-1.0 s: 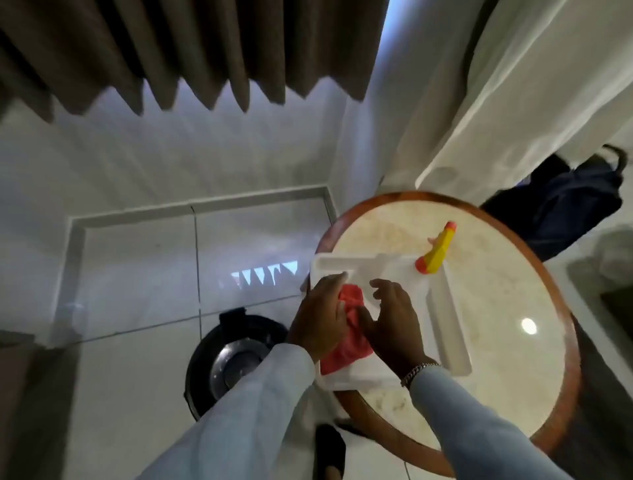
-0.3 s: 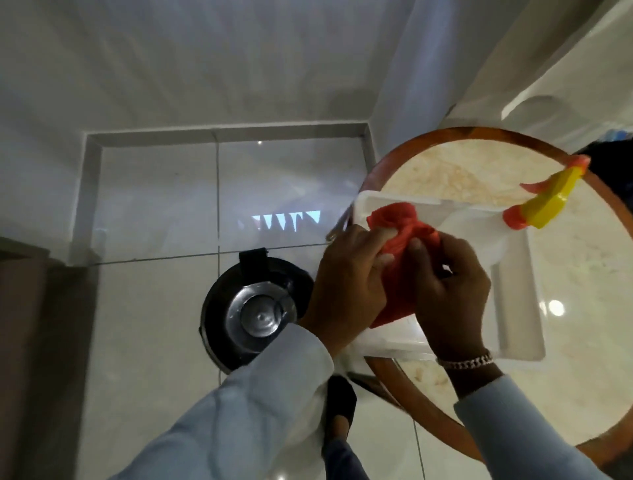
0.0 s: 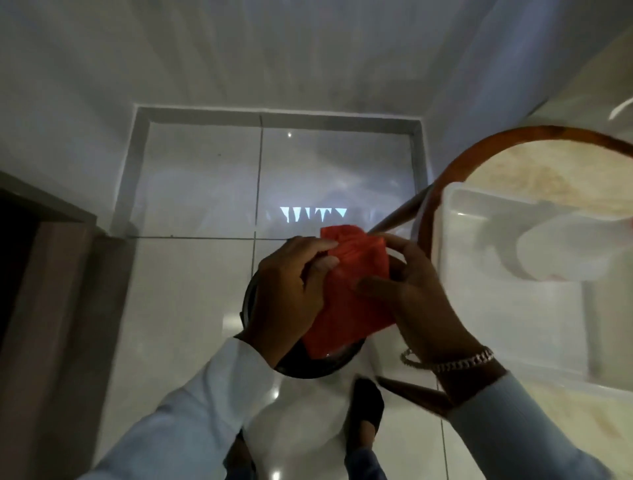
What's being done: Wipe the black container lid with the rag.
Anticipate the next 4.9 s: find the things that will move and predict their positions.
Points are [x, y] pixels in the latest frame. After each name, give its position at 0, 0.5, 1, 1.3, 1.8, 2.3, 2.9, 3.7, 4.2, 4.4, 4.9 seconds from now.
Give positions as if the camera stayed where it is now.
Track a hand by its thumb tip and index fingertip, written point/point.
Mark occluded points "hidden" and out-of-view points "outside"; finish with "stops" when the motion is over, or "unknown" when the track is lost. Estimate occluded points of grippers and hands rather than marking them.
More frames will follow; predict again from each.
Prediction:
red rag: [348, 289] [317, 306] [320, 310] [332, 291] [326, 288] [313, 300] [321, 315] [308, 313] [280, 312] [267, 318] [278, 312]
left hand: [330, 252]/[332, 241] [301, 323]/[305, 304] [289, 345]/[289, 269] [287, 343]/[284, 268] [288, 342]/[284, 267] [289, 342]/[284, 269] [289, 342]/[284, 268] [334, 330]/[323, 272] [293, 314]/[281, 277] [278, 316]/[258, 284] [286, 309]/[270, 277]
right hand: [351, 282]/[367, 239] [325, 320]/[321, 316] [286, 310]/[303, 280] [320, 279]/[332, 262] [305, 276]/[318, 256] [288, 291]/[299, 266] [298, 327]/[305, 297] [328, 267]/[325, 256] [318, 276]/[321, 263] stops

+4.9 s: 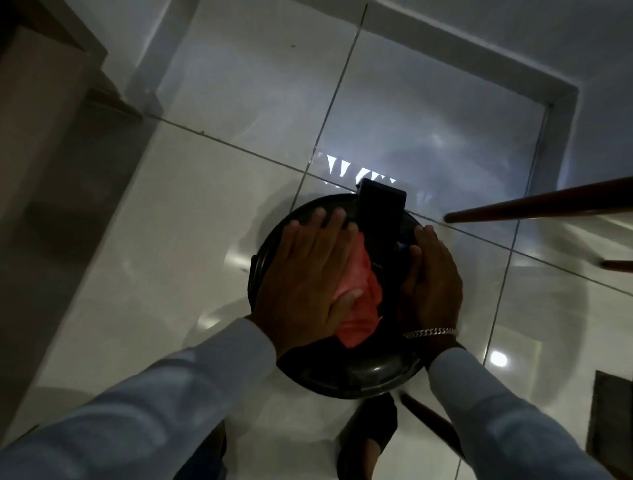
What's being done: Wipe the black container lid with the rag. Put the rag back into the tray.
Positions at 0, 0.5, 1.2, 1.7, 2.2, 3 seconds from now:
red rag: [341, 285] [370, 346] [398, 343] [395, 344] [389, 346] outside
left hand: [356, 286]/[347, 227] [411, 371]/[386, 304] [345, 259]/[375, 230] [347, 257]/[375, 230] [442, 277]/[438, 265] unknown
right hand: [414, 247]/[417, 231] [416, 250]/[417, 233] [383, 348]/[422, 324] unknown

